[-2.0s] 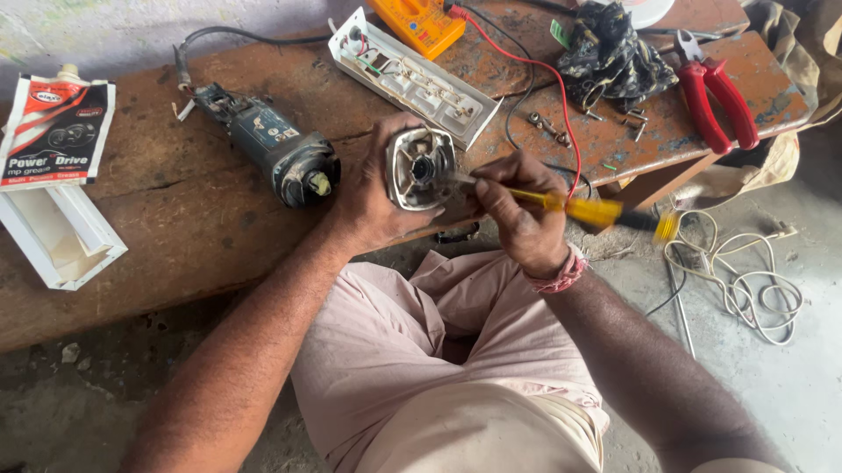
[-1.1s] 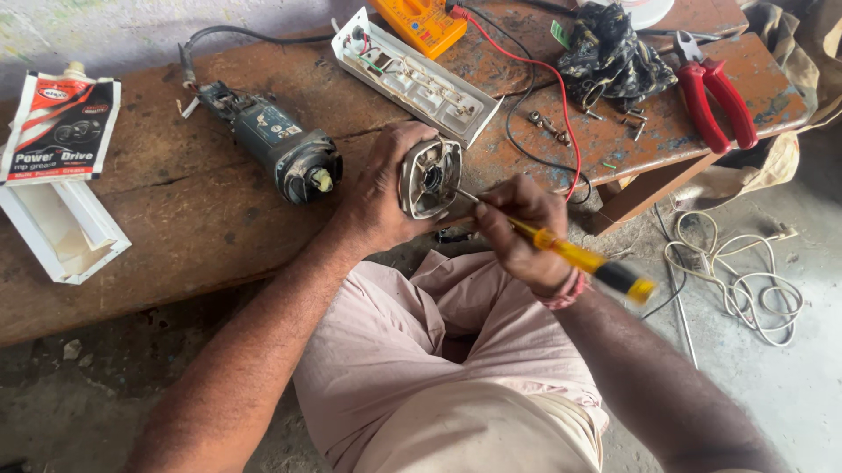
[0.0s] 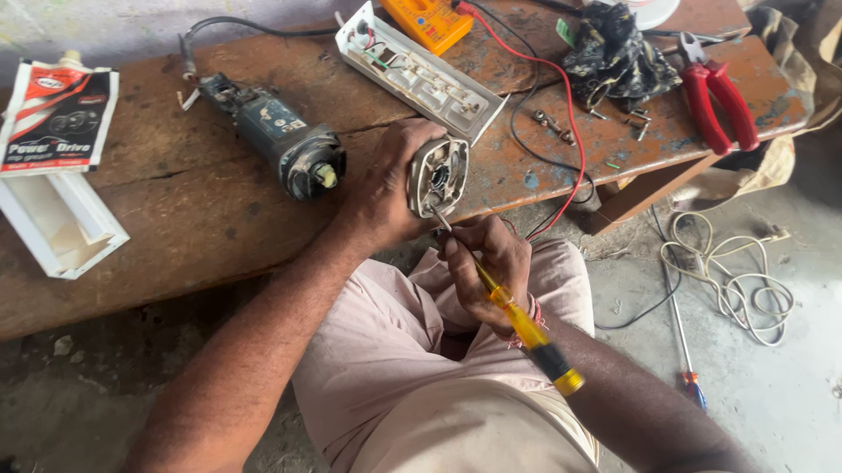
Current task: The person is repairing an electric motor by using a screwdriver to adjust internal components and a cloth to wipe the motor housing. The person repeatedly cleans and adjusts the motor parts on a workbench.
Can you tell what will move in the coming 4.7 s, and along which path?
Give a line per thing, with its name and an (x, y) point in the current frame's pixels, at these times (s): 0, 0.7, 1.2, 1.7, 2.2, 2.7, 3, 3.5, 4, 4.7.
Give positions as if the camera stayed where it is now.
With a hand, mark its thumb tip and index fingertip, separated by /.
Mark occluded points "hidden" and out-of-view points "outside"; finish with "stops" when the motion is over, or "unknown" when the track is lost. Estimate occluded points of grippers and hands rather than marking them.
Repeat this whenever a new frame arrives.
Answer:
yellow-handled screwdriver: (507, 305) (521, 286) (520, 283) (526, 280) (535, 282) (539, 262) (584, 243) (555, 261) (568, 192) (572, 205)
right hand: (458, 239)/(466, 242) (462, 228)/(472, 237) (460, 225)/(470, 223) (478, 218)/(488, 215) (476, 223)/(486, 223) (478, 222)/(488, 223) (513, 197)/(516, 207) (490, 201)/(496, 196) (483, 181)/(488, 192) (494, 176)/(501, 173)

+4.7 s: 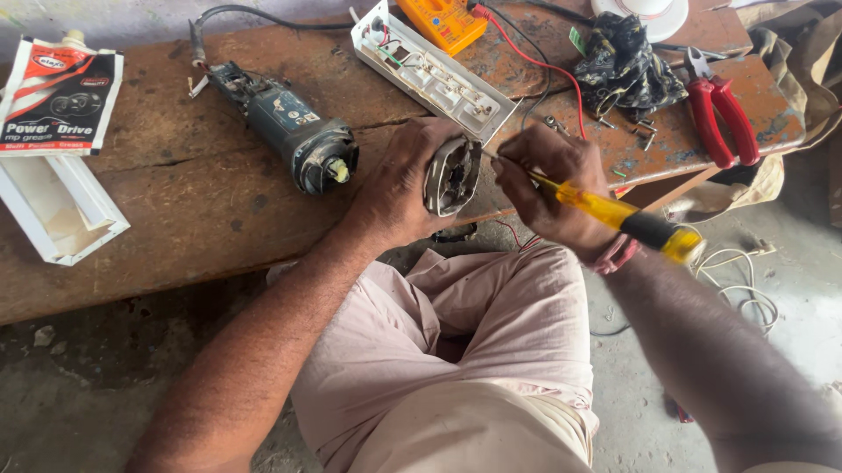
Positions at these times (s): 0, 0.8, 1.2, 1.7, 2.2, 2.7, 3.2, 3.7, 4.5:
silver metal gear housing: (451, 176) (448, 171) (453, 171) (450, 174) (450, 176) (439, 158) stops
yellow-handled screwdriver: (585, 201) (582, 208) (583, 209) (595, 191) (559, 260) (525, 233) (501, 254) (513, 256) (528, 223)
left hand: (468, 200)/(463, 126) (476, 212)/(456, 122) (478, 212)/(460, 122) (481, 219)/(452, 120) (467, 215)/(454, 125) (452, 200)/(449, 110) (451, 201)/(447, 109) (447, 204)/(445, 108) (446, 207)/(445, 110)
right hand: (507, 169)/(514, 167) (505, 187)/(508, 199) (497, 183)/(504, 196) (517, 193)/(510, 203) (492, 209)/(497, 216) (468, 195)/(475, 187) (461, 203)/(467, 198) (457, 218)/(461, 205) (455, 207)/(459, 200)

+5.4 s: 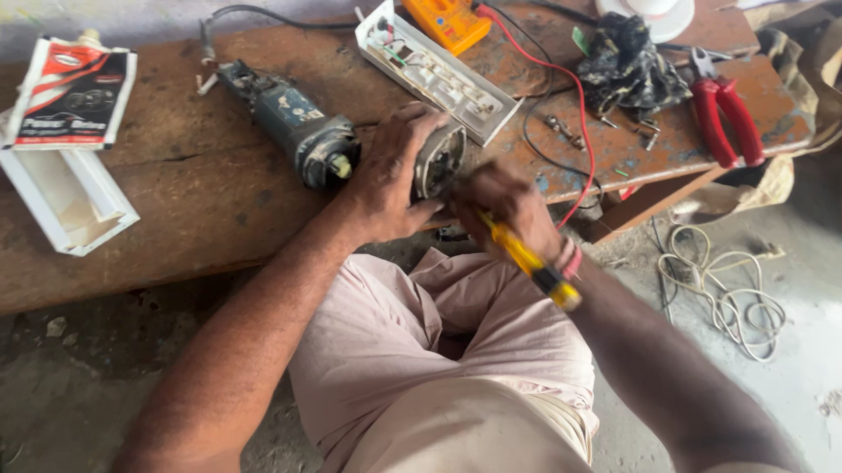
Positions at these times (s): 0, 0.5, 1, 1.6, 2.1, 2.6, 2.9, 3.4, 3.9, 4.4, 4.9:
silver metal gear housing: (439, 162) (440, 164) (434, 162) (435, 166) (437, 163) (436, 163) (436, 162) (436, 163) (448, 159) (448, 145) (429, 152)
yellow-handled screwdriver: (510, 242) (505, 251) (490, 232) (485, 242) (480, 258) (513, 230) (524, 226) (598, 219) (603, 229) (611, 220) (668, 274)
left hand: (439, 205)/(443, 116) (438, 200)/(443, 113) (434, 204)/(440, 116) (432, 204)/(441, 119) (437, 204)/(439, 117) (433, 205)/(439, 118) (433, 206)/(439, 118) (438, 207)/(441, 113) (398, 199)/(468, 149) (407, 178)/(473, 123) (430, 207)/(415, 110)
right hand: (457, 209)/(452, 197) (451, 207)/(448, 196) (449, 203)/(449, 191) (448, 207)/(446, 196) (441, 204)/(440, 185) (454, 189)/(461, 181) (456, 192)/(461, 186) (521, 170)/(524, 173) (518, 178)/(525, 177) (523, 166)/(528, 170) (632, 273)/(634, 273)

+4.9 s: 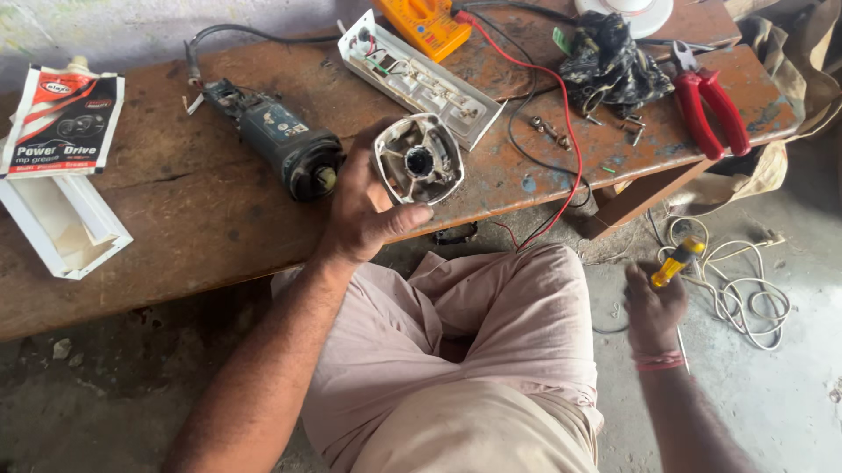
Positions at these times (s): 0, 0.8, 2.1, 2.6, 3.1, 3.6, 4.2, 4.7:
silver metal gear housing: (417, 162) (394, 148) (417, 186) (415, 188) (420, 193) (423, 190) (423, 188) (417, 185)
yellow-handled screwdriver: (667, 272) (596, 360) stops
dark patterned cloth rag: (610, 66) (610, 66) (442, 202) (439, 176) (465, 233) (457, 199) (450, 200) (436, 166)
left hand: (419, 216)/(402, 120) (395, 191)/(394, 118) (436, 236)/(420, 141) (434, 232)/(423, 140) (432, 237)/(419, 148) (439, 232)/(420, 142) (437, 236)/(421, 141) (426, 234)/(420, 140)
right hand: (633, 271)/(635, 271) (611, 73)/(632, 29) (448, 212)/(429, 196) (451, 202)/(428, 178) (458, 199)/(455, 208) (466, 191)/(468, 179) (475, 205)/(472, 204) (449, 187)/(424, 160)

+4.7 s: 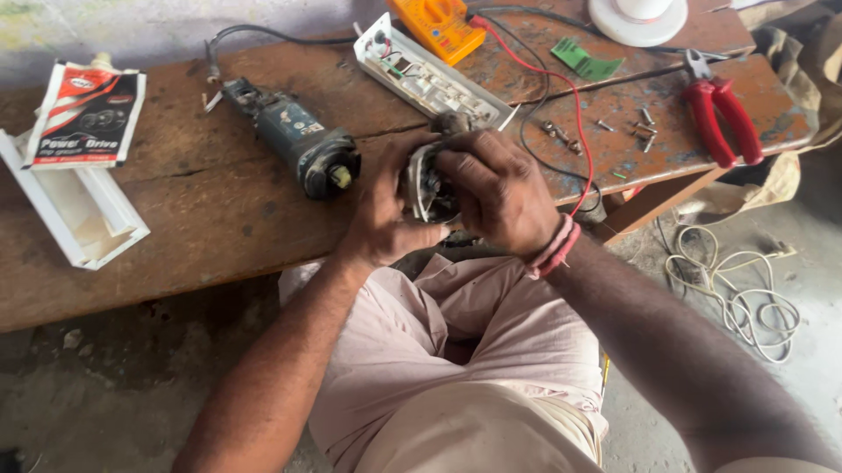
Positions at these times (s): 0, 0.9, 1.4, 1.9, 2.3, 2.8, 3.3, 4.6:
silver metal gear housing: (429, 184) (438, 179) (432, 173) (411, 203) (196, 185) (208, 180) (223, 183) (445, 197)
dark patterned cloth rag: (450, 164) (455, 189) (537, 166) (562, 128) (406, 150) (399, 161) (608, 196) (574, 220)
left hand: (438, 232)/(433, 140) (465, 217)/(437, 136) (451, 223)/(420, 132) (430, 250)/(388, 154) (246, 195)/(152, 167) (253, 203)/(185, 169) (265, 209)/(196, 170) (452, 240)/(435, 152)
right hand: (461, 186)/(437, 159) (447, 201)/(445, 187) (569, 177)/(549, 158) (613, 147)/(601, 118) (429, 170)/(417, 139) (417, 206)/(390, 170) (624, 209)/(613, 184) (592, 205)/(608, 206)

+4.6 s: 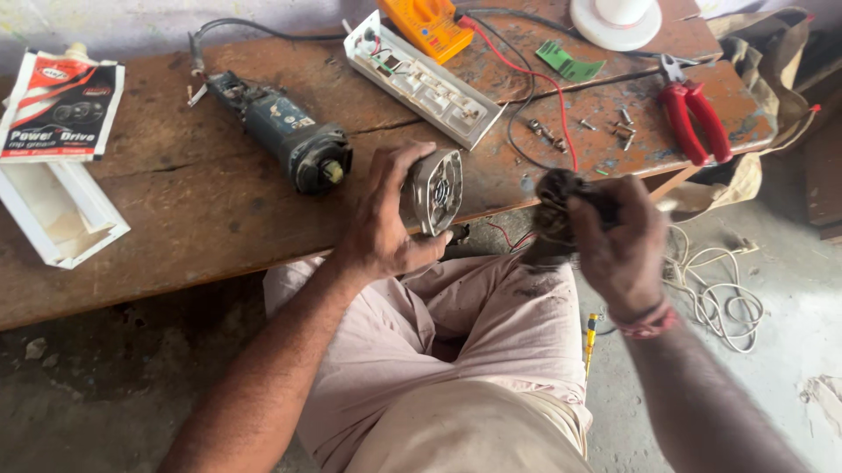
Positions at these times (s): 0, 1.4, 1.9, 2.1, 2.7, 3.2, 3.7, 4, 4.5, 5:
dark patterned cloth rag: (559, 214) (457, 216) (542, 197) (466, 215) (469, 213) (458, 195) (474, 225) (467, 194) (593, 123) (638, 72)
left hand: (442, 234)/(426, 147) (440, 227)/(449, 142) (447, 223)/(452, 140) (447, 219)/(444, 138) (450, 227)/(444, 140) (450, 222)/(445, 137) (448, 223)/(445, 136) (446, 222)/(448, 138) (438, 219)/(442, 137) (454, 219)/(444, 132)
right hand: (576, 199)/(591, 200) (461, 226)/(449, 212) (559, 178)/(562, 166) (466, 206)/(472, 188) (482, 227)/(475, 209) (465, 192)/(457, 170) (484, 216)/(479, 204) (485, 182)/(487, 166) (626, 113)/(627, 107) (638, 261)/(644, 274)

